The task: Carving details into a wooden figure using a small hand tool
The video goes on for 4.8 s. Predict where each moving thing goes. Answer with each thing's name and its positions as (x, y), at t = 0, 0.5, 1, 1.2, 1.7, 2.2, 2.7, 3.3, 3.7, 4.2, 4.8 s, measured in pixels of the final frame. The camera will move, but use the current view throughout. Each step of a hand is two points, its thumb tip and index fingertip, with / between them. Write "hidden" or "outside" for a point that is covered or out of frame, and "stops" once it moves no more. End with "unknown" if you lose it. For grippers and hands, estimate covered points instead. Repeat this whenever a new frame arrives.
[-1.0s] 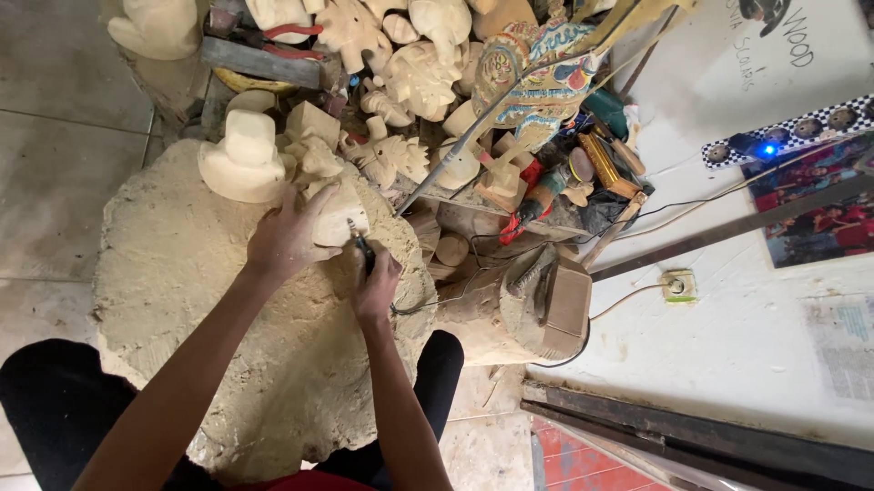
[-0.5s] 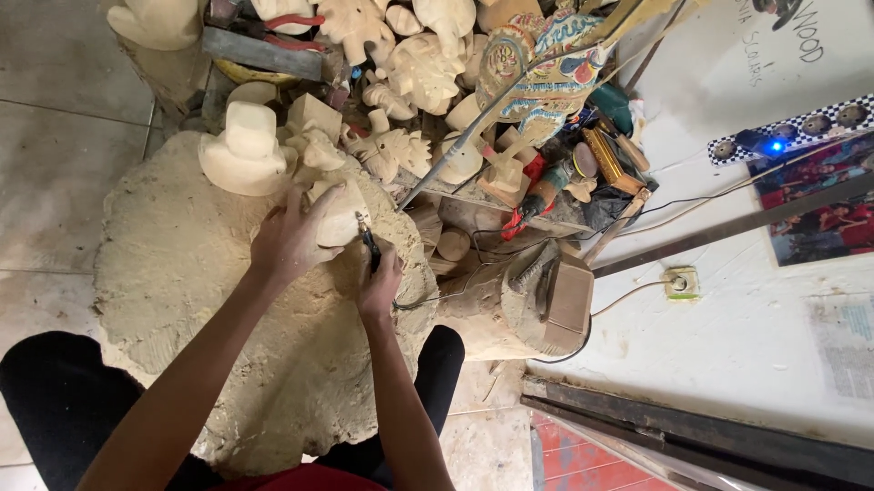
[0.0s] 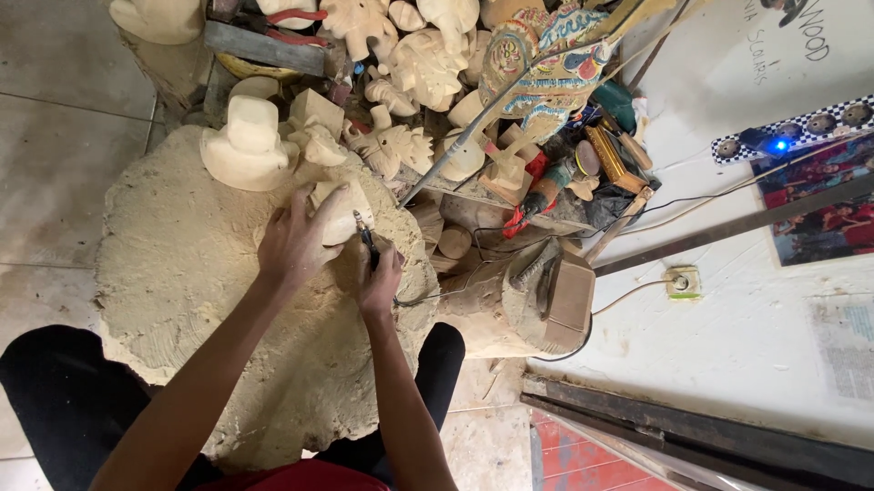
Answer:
small black rotary carving tool: (370, 243) (364, 248) (361, 245) (362, 246) (357, 248) (350, 255) (378, 240) (376, 236) (374, 235) (373, 235) (365, 242)
right hand: (361, 245)/(369, 240) (353, 249)/(360, 243) (351, 248)/(360, 241) (352, 248)/(362, 243) (349, 251)/(357, 243) (340, 255)/(348, 246) (369, 237)/(376, 227) (371, 234)/(373, 225) (370, 235)/(372, 226) (368, 237)/(370, 228) (358, 242)/(362, 233)

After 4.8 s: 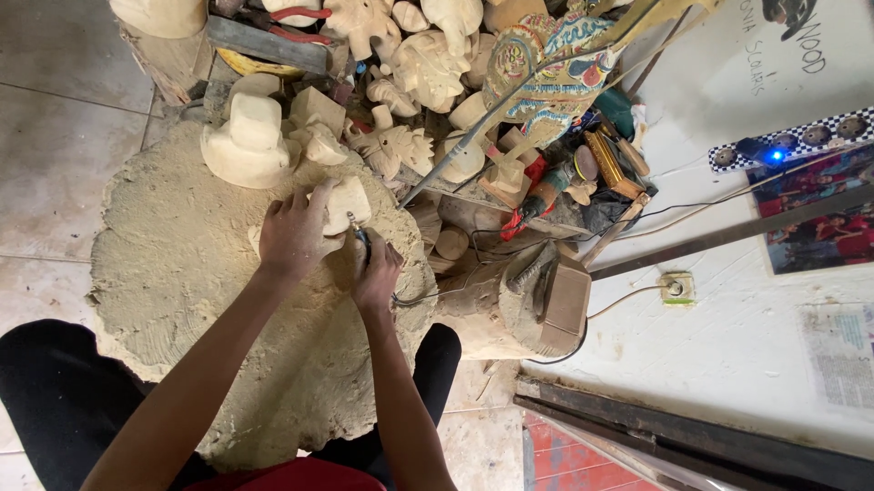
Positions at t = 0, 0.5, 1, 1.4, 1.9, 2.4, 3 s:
small black rotary carving tool: (365, 241) (383, 240) (379, 238) (377, 239) (372, 242) (359, 249) (375, 243)
right hand: (358, 242)/(362, 233) (374, 238)/(379, 227) (372, 237)/(372, 230) (370, 238)/(370, 231) (364, 241)/(364, 235) (354, 248)/(357, 242) (366, 241)/(372, 231)

